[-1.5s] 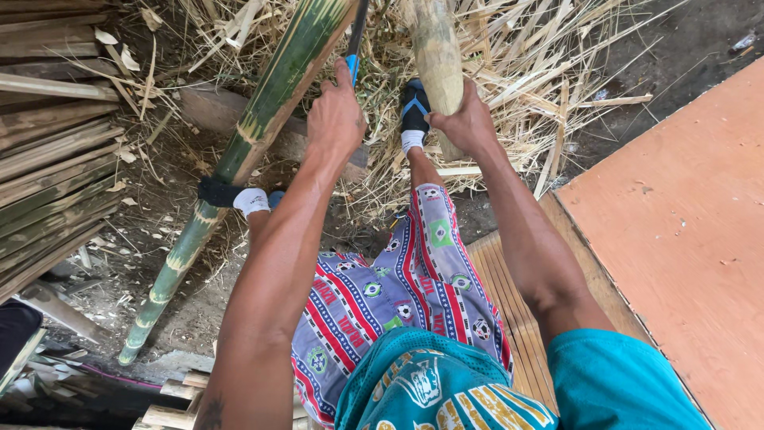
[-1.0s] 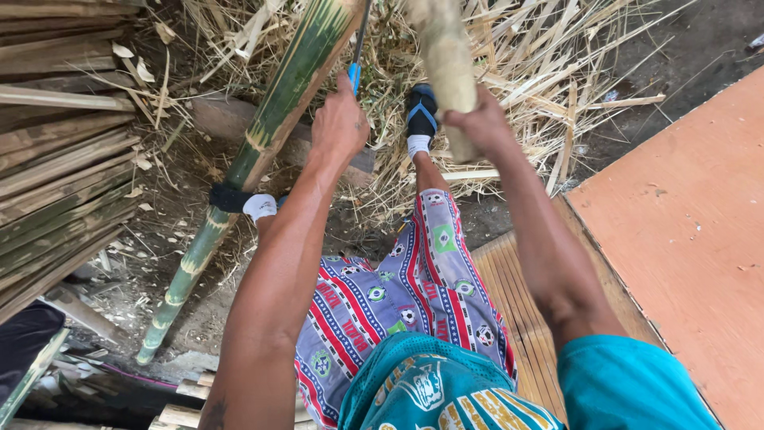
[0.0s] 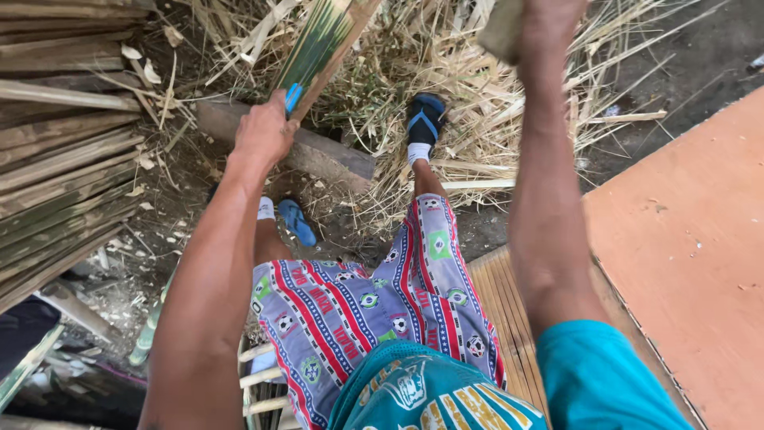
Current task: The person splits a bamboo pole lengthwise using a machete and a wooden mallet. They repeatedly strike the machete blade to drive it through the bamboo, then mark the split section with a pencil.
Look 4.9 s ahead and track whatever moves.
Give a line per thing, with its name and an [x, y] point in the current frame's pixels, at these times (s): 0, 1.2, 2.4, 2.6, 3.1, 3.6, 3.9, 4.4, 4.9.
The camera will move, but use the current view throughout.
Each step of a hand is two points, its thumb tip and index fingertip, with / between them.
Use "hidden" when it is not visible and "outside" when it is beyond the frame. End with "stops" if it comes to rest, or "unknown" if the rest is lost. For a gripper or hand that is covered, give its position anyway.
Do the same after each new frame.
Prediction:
blue-handled machete: [298, 86] [272, 143] [372, 79] [380, 76] stops
wooden club mallet: [506, 26] [408, 86] [458, 90] [460, 90] [460, 90] [460, 88] [459, 90] [461, 93] [466, 90]
long green bamboo pole: [308, 72] [264, 181] [261, 179] [267, 176] [265, 178] [269, 175] stops
left hand: [293, 123]/[282, 100] [245, 170]/[247, 162] [357, 137]/[345, 96] [368, 134]/[354, 93] [373, 135]/[357, 92] [369, 141]/[355, 93] [368, 138]/[356, 90] [371, 137]/[356, 91] [368, 142]/[353, 93]
right hand: [455, 51]/[501, 15] [392, 118]/[430, 100] [449, 155]/[488, 114] [454, 159]/[493, 115] [455, 159]/[493, 114] [455, 158]/[492, 113] [454, 159]/[491, 113] [454, 158]/[488, 113] [462, 152]/[497, 112]

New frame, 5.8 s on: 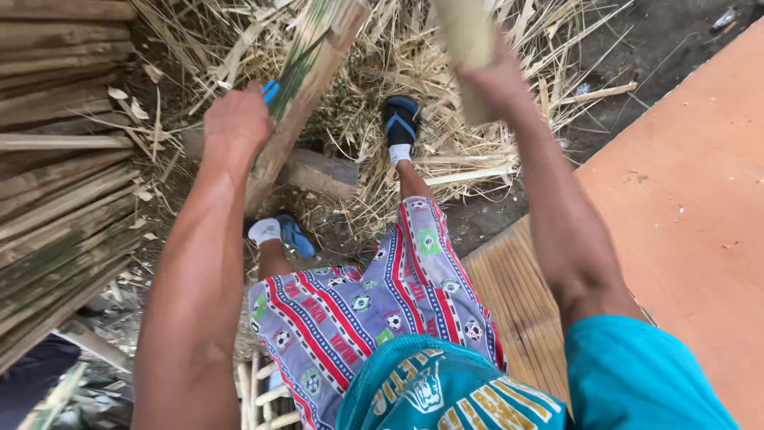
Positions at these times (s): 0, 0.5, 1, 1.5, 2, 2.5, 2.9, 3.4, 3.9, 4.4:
blue-handled machete: [284, 74] [266, 120] [250, 129] [245, 164] [243, 199] [261, 185] [334, 76] [343, 77] [340, 74] [333, 74]
wooden club mallet: [468, 42] [309, 114] [429, 57] [327, 115] [269, 175] [355, 105] [419, 78] [415, 84] [410, 80] [505, 1]
long green bamboo pole: [269, 161] [258, 175] [241, 184] [244, 190] [250, 197] [240, 176] [242, 190] [244, 188] [247, 182] [256, 175]
left hand: [269, 123]/[258, 106] [234, 115]/[230, 111] [213, 162]/[218, 153] [206, 177]/[210, 176] [230, 221]/[231, 218] [260, 214]/[257, 203] [331, 140]/[312, 93] [344, 137]/[321, 93] [340, 139]/[319, 95] [324, 124]/[315, 107]
right hand: [454, 78]/[493, 29] [347, 169]/[359, 129] [405, 61]/[440, 33] [329, 159]/[346, 139] [289, 221]/[307, 192] [367, 177]/[388, 141] [416, 144]/[446, 110] [419, 149]/[444, 111] [414, 147]/[441, 110] [463, 38]/outside

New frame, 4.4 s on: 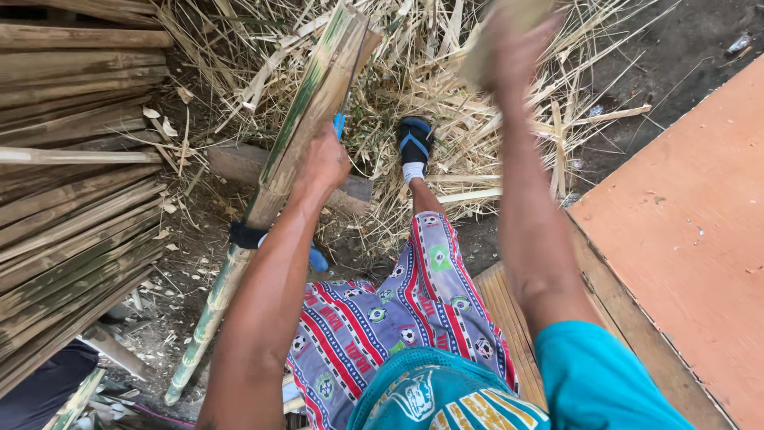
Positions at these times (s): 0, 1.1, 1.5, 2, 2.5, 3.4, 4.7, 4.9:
blue-handled machete: [345, 100] [256, 140] [262, 158] [255, 191] [253, 221] [345, 98] stops
wooden club mallet: [507, 33] [351, 108] [345, 126] [364, 103] [280, 180] [421, 97] [463, 81] [441, 90]
long green bamboo pole: [270, 193] [258, 199] [255, 205] [259, 207] [262, 211] [252, 206] [261, 197] [259, 200]
left hand: [335, 147]/[327, 131] [220, 161]/[216, 154] [229, 187]/[235, 184] [227, 209]/[234, 207] [241, 246]/[245, 239] [338, 160]/[323, 116] stops
right hand: [468, 67]/[520, 26] [363, 164]/[380, 132] [343, 158]/[364, 135] [349, 146]/[379, 120] [301, 233]/[316, 199] [421, 156]/[453, 116] [446, 127]/[486, 85] [433, 146]/[463, 107]

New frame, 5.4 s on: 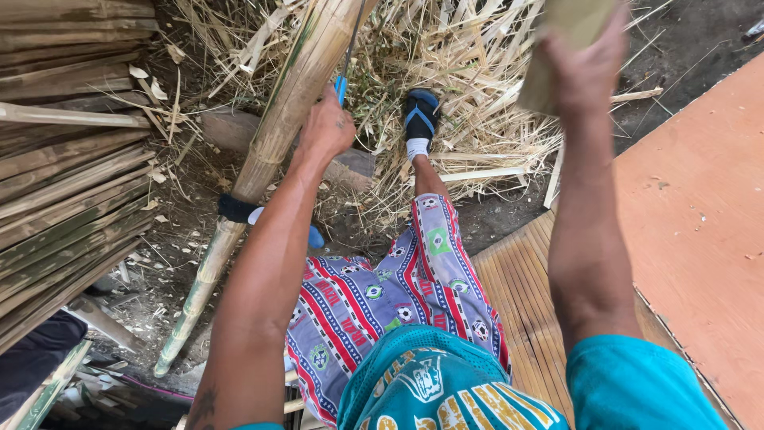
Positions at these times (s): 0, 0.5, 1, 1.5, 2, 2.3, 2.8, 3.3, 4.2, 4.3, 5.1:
blue-handled machete: [346, 62] [337, 57] [305, 108] [289, 113] [275, 150] [262, 151] [258, 177] [279, 189] [363, 83] stops
wooden club mallet: [571, 36] [410, 43] [349, 87] [438, 72] [307, 143] [376, 95] [284, 164] [376, 108] [435, 88] [436, 87] [525, 67]
long green bamboo pole: [259, 167] [258, 162] [250, 175] [275, 180] [275, 184] [263, 183] [268, 186] [270, 179] stops
left hand: [343, 115]/[328, 93] [326, 106]/[321, 85] [295, 140]/[295, 132] [259, 142]/[260, 134] [248, 146]/[251, 141] [228, 165]/[232, 164] [236, 193]/[238, 190] [269, 208]/[271, 201] [348, 151]/[341, 104] [349, 150]/[342, 104] [341, 150]/[334, 105]
right hand: [533, 40]/outside [420, 106]/[449, 50] [383, 133]/[403, 94] [443, 131]/[473, 85] [342, 180]/[358, 141] [373, 138]/[397, 112] [310, 215]/[323, 188] [383, 178]/[404, 148] [434, 153]/[460, 121] [435, 153]/[461, 120] [500, 99]/[531, 67]

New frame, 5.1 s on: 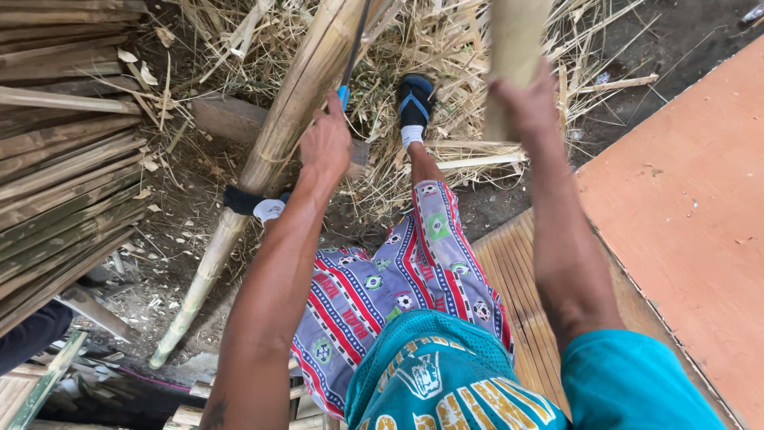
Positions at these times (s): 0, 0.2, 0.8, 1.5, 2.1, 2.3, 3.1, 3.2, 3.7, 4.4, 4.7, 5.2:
blue-handled machete: [349, 69] [349, 66] [272, 48] [265, 89] [242, 134] [239, 143] [258, 139] [278, 99] [341, 57] [339, 61] [338, 61] [333, 59]
wooden club mallet: [516, 50] [542, 23] [533, 21] [447, 38] [333, 96] [397, 48] [353, 89] [384, 76] [417, 68] [415, 71] [416, 73] [480, 56]
long green bamboo pole: [263, 165] [264, 164] [257, 159] [246, 169] [245, 176] [241, 181] [241, 161] [228, 172] [242, 165] stops
left hand: [331, 135]/[324, 89] [333, 131]/[324, 89] [244, 91]/[232, 76] [224, 112]/[231, 109] [203, 141]/[204, 137] [201, 160]/[204, 160] [248, 183]/[246, 171] [266, 161]/[258, 136] [335, 118]/[318, 77] [333, 124]/[317, 83] [332, 125]/[315, 80] [324, 127]/[308, 82]
right hand: [491, 83]/[522, 51] [517, 15]/outside [509, 18]/outside [424, 70]/[449, 32] [339, 143]/[363, 121] [359, 84]/[392, 68] [360, 161]/[382, 129] [380, 148]/[405, 117] [413, 130]/[441, 99] [414, 131]/[441, 95] [413, 131]/[439, 96] [463, 95]/[501, 61]

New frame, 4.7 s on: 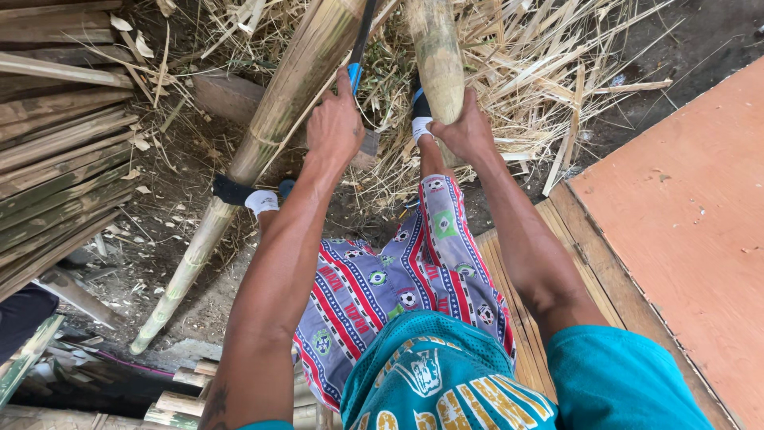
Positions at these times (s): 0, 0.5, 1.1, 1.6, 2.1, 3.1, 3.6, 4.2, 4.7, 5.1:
blue-handled machete: [359, 48] [354, 45] [301, 29] [275, 44] [249, 107] [267, 89] [347, 47] [345, 45] [346, 32] [293, 45]
wooden club mallet: [438, 64] [507, 52] [403, 37] [371, 61] [499, 13] [349, 70] [435, 58] [432, 55] [508, 11] [439, 18]
long green bamboo pole: [251, 156] [256, 154] [271, 133] [253, 150] [240, 160] [214, 168] [245, 156] [248, 153] [250, 149] [280, 117]
left hand: [348, 115]/[334, 66] [340, 117]/[325, 68] [269, 73]/[267, 66] [234, 84]/[231, 83] [213, 136]/[220, 133] [261, 153]/[249, 118] [340, 112]/[323, 64] [337, 104]/[321, 58] [340, 96]/[320, 52] [282, 94]/[267, 66]
right hand: [432, 126]/[459, 90] [488, 91]/[527, 57] [411, 105]/[438, 57] [370, 116]/[392, 76] [468, 23]/[498, 2] [360, 149]/[381, 117] [431, 123]/[468, 76] [433, 121]/[467, 72] [476, 30]/[508, 1] [437, 71]/[474, 12]

